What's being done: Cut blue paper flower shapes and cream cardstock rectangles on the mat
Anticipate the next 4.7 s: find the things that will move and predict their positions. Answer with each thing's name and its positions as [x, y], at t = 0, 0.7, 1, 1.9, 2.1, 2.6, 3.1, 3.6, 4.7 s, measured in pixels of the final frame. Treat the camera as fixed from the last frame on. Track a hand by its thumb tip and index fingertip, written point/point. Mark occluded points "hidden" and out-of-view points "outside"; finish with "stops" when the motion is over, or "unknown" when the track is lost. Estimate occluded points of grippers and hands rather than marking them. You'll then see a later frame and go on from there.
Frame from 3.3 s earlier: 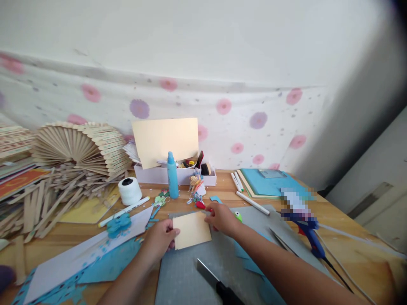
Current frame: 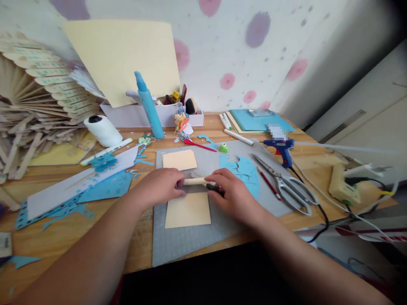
white pen-shaped tool: [195, 181] [180, 185] [198, 188] [200, 185] [202, 184] [172, 92] [165, 90] [157, 89] [201, 195]
black-handled utility knife: [215, 188] [221, 179] [227, 181] stops
left hand: [182, 193]/[180, 191] [183, 187]/[181, 183] [202, 191]/[199, 189] [197, 181]/[198, 179] [196, 177]/[197, 176] [169, 148]/[170, 146] unknown
right hand: [211, 192]/[203, 182] [227, 186]/[218, 176] [228, 200]/[220, 197] [232, 210]/[227, 195] [214, 206]/[212, 186] [178, 94]/[177, 91] [153, 100]/[153, 96] [153, 89]/[152, 85] [210, 199]/[204, 197]

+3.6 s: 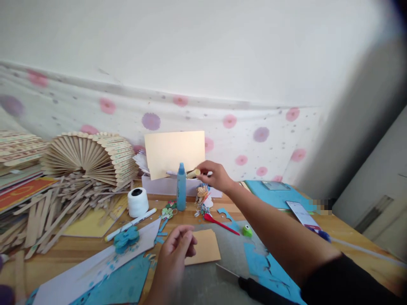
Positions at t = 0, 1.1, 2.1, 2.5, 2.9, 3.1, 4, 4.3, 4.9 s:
white pen-shaped tool: [198, 174] outside outside [235, 303] outside stops
red pencil: [326, 304] [326, 304] [326, 304] [326, 304] outside outside outside outside outside
left hand: [194, 229]/[195, 229] outside outside/[245, 298] [232, 299]/[231, 288] outside/[246, 301] outside stops
right hand: [196, 174]/[194, 171] outside outside outside/[316, 302] [334, 300]/[308, 280] outside outside outside outside

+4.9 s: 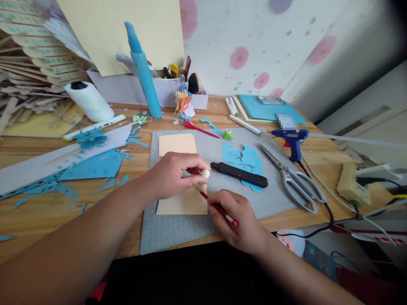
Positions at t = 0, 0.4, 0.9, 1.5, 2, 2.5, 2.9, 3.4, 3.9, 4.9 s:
white pen-shaped tool: [205, 175] [205, 176] [205, 175] [207, 175] [208, 175] [208, 175] [208, 175] [201, 172] [189, 172] [188, 173]
red pencil: [217, 208] [229, 198] [225, 179] [204, 150] [190, 147] [189, 146] [188, 146] [235, 168] [221, 191] [208, 178]
left hand: [206, 177]/[206, 177] [206, 179]/[207, 177] [206, 180]/[207, 178] [206, 181]/[206, 181] [207, 181]/[206, 181] [207, 181]/[206, 181] [207, 181]/[206, 180] [202, 175]/[200, 175] [190, 173]/[187, 173] [190, 178]/[187, 177]
right hand: [212, 208]/[208, 212] [223, 198]/[222, 202] [222, 171]/[224, 182] [197, 159]/[203, 165] [188, 166]/[191, 165] unknown

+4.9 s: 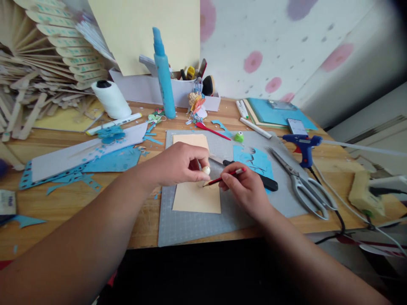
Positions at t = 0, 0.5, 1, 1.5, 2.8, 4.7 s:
red pencil: [223, 178] [220, 151] [202, 143] [191, 142] [216, 208] [240, 185]
right hand: [222, 174]/[223, 178] [210, 158]/[213, 163] [194, 154]/[196, 156] [188, 155]/[190, 152] [212, 208]/[206, 212] [246, 206]/[237, 199]

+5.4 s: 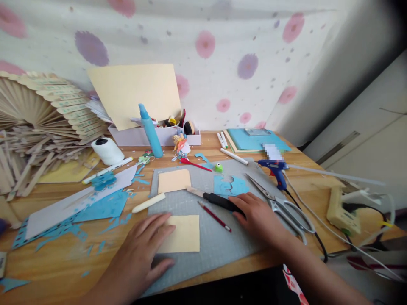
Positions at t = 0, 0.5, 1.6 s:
white pen-shaped tool: [149, 202] [149, 202] [151, 229]
black-handled utility knife: [218, 201] [223, 178] [223, 183]
red pencil: [215, 216] [215, 216] [209, 239]
left hand: [169, 256]/[174, 229] [173, 249]/[173, 225] [150, 230]/[153, 226]
right hand: [238, 211]/[228, 199] [234, 188]/[228, 181] [211, 231]/[200, 230]

